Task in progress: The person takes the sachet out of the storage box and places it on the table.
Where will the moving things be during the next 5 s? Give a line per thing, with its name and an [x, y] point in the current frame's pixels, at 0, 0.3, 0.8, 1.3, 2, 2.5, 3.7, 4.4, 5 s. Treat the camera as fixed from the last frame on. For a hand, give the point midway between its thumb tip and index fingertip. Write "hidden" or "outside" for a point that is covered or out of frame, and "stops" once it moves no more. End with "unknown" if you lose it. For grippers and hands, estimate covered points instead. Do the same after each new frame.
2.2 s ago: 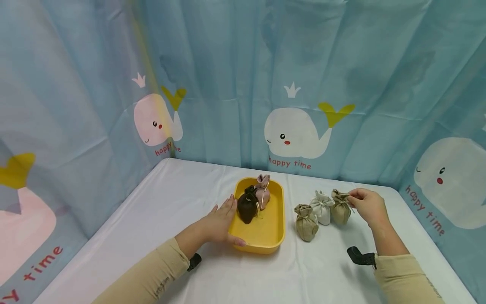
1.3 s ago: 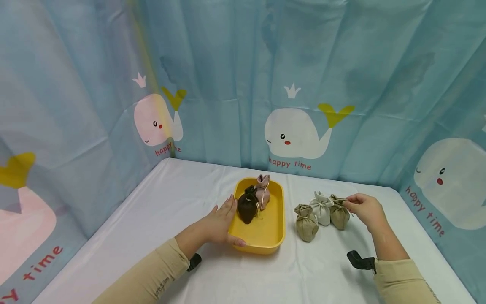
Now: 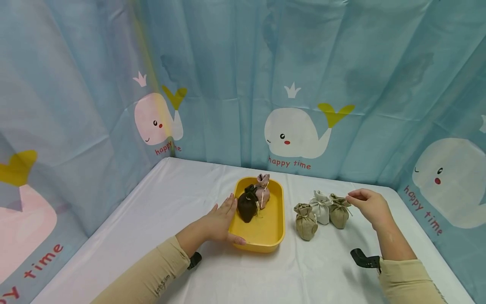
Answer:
right hand: [345, 197] [346, 195] [337, 189] [320, 186] [294, 183] [275, 183] [253, 191] [249, 196] [250, 196]

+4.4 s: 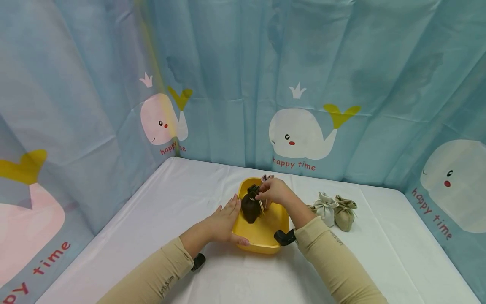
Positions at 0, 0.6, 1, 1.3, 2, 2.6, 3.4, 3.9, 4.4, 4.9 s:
dark brown drawstring sachet: [251, 207] [251, 207] [252, 207] [253, 206] [258, 200] [262, 199] [281, 200] [300, 202] [318, 205] [332, 209]
right hand: [253, 197] [254, 197] [255, 196] [256, 192] [261, 188] [267, 185] [290, 186] [311, 188] [332, 190] [347, 194]

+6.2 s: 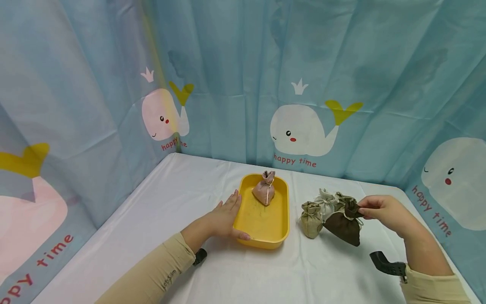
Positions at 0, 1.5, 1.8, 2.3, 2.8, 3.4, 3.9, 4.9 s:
dark brown drawstring sachet: [343, 225] [336, 222] [335, 222] [335, 217] stops
right hand: [355, 211] [348, 212] [350, 208] [350, 203] [343, 200] [323, 189] [300, 183] [268, 173]

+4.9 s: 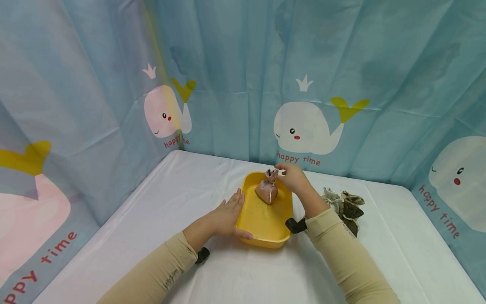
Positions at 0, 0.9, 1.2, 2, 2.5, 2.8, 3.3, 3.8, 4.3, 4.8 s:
pink drawstring sachet: [267, 189] [266, 190] [266, 190] [266, 191] [270, 192] [268, 190] [272, 188] [281, 191] [295, 198] [313, 209]
right hand: [271, 172] [268, 174] [269, 175] [270, 179] [271, 178] [271, 177] [275, 174] [287, 176] [302, 183] [323, 194]

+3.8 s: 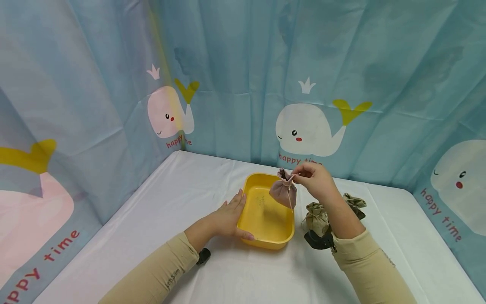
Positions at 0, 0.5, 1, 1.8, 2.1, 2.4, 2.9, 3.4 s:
pink drawstring sachet: [283, 192] [297, 199] [315, 210] [322, 231] [320, 237] [322, 241] stops
right hand: [289, 177] [304, 184] [325, 195] [332, 216] [330, 222] [332, 225] stops

